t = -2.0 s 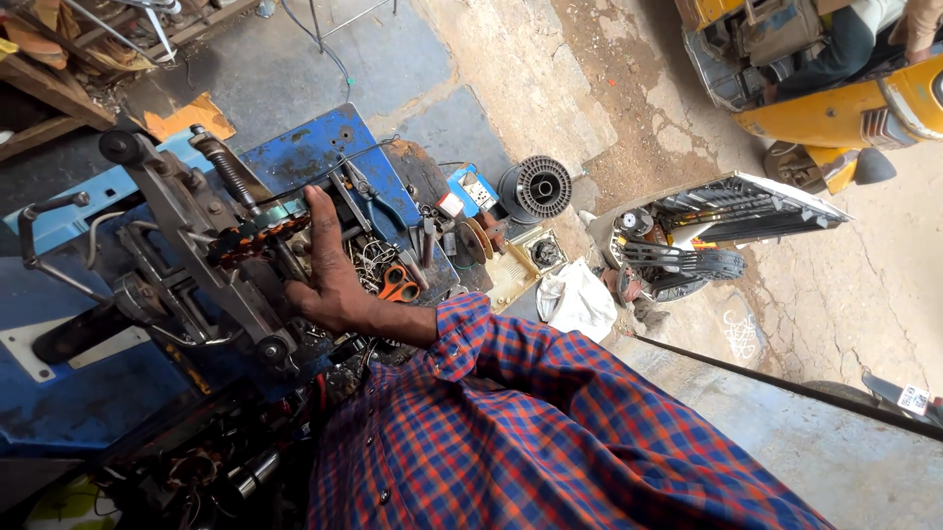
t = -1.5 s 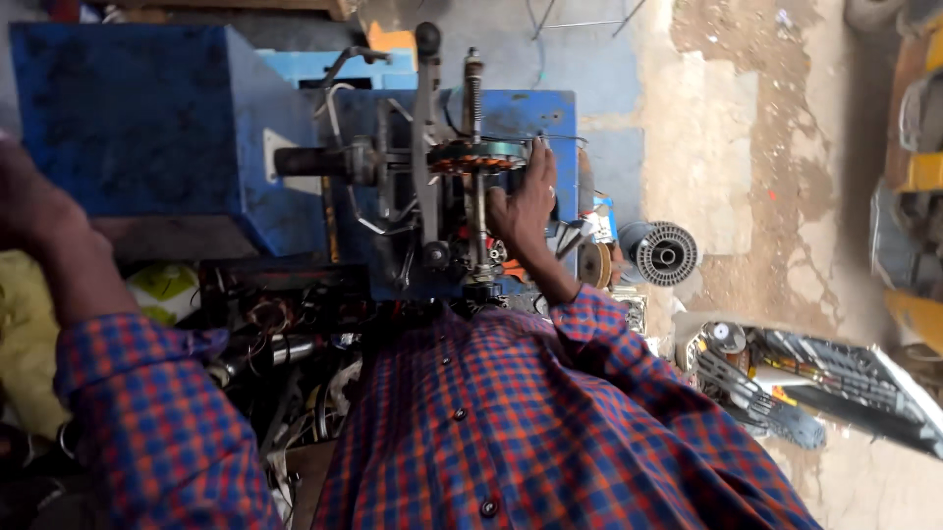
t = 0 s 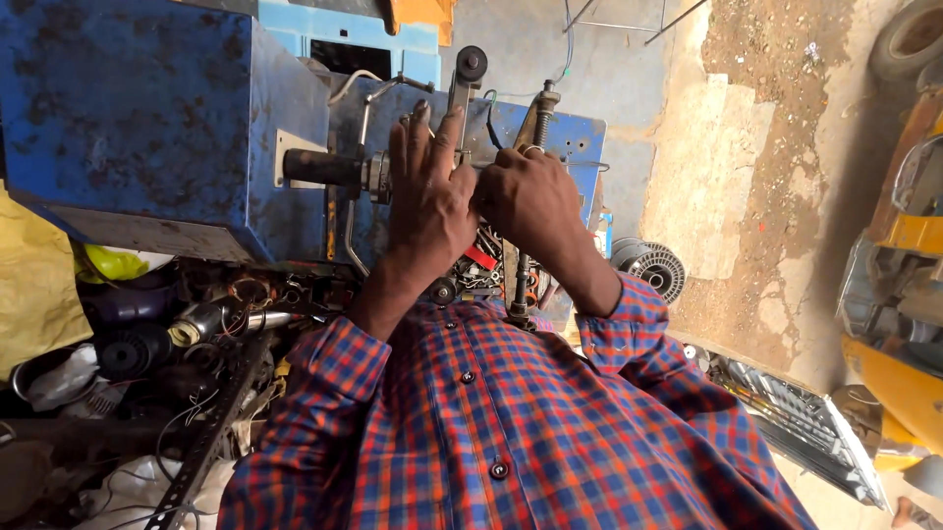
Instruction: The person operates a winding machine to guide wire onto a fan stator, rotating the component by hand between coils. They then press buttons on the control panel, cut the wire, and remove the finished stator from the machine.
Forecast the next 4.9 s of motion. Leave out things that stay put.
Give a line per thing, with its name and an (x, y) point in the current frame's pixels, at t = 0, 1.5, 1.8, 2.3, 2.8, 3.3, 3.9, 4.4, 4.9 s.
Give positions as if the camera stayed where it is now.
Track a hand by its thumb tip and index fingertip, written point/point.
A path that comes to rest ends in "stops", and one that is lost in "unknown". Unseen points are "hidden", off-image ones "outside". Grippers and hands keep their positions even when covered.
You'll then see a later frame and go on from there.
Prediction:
green fan stator with copper windings: hidden (521, 200) (537, 197) (540, 199) (528, 195) (516, 196) (522, 184) stops
left hand: (466, 191)/(461, 186) (504, 278)/(487, 228) (506, 274)/(493, 230) (407, 202)/(415, 156) (428, 196)/(442, 188) (425, 202)/(445, 188) (375, 265)/(337, 237) (322, 296)/(319, 270) (368, 277)/(365, 270)
right hand: (483, 201)/(491, 190) (522, 221)/(506, 173) (608, 199)/(555, 191) (592, 206)/(554, 188) (584, 201)/(539, 183) (569, 199)/(522, 184) (484, 246)/(578, 189) (507, 251)/(579, 193) (507, 251)/(581, 188)

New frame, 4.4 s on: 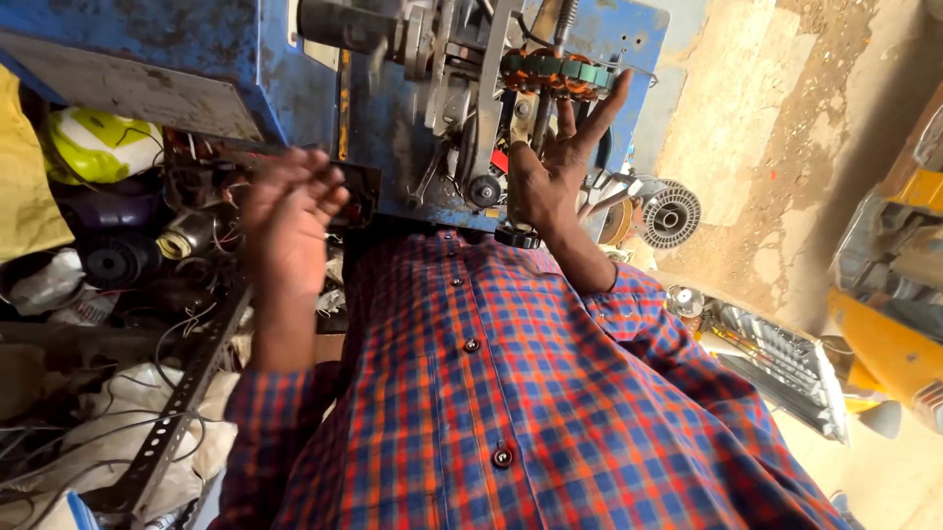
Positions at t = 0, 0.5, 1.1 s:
left hand: (301, 186)/(298, 154) (359, 184)/(356, 176) (340, 185)/(345, 180)

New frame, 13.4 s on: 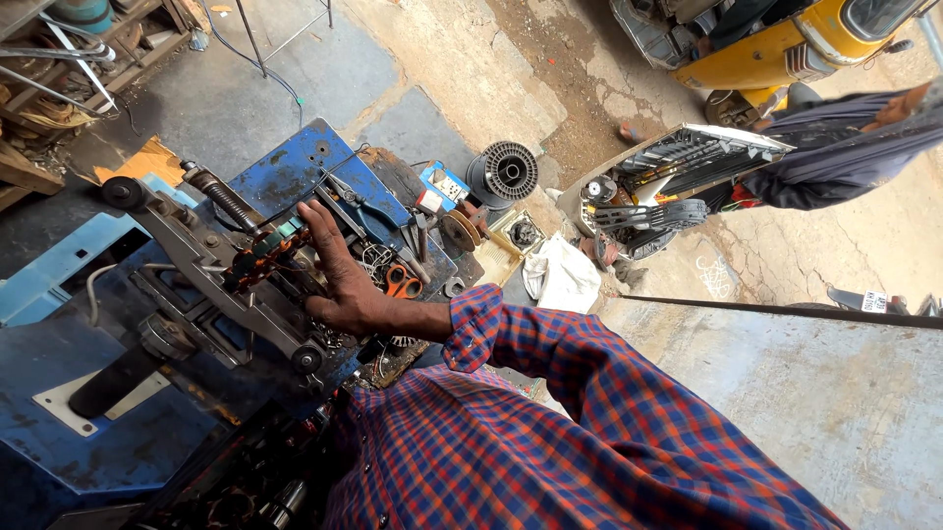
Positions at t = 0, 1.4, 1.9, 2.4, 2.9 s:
right hand: (320, 299)/(302, 209) (318, 303)/(299, 210) (319, 295)/(300, 203) (345, 300)/(328, 214) (349, 300)/(327, 218)

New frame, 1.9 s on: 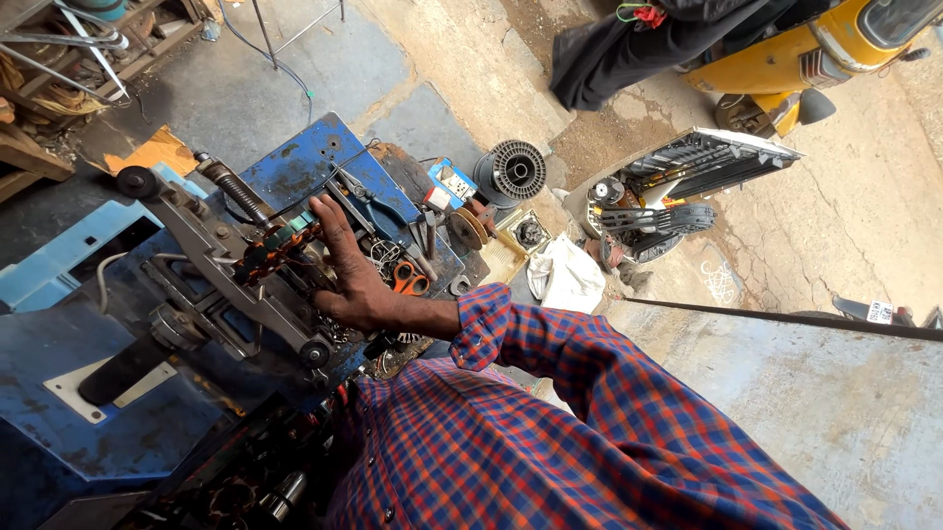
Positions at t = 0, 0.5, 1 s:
right hand: (328, 294)/(315, 202) (353, 299)/(341, 214) (357, 299)/(340, 218)

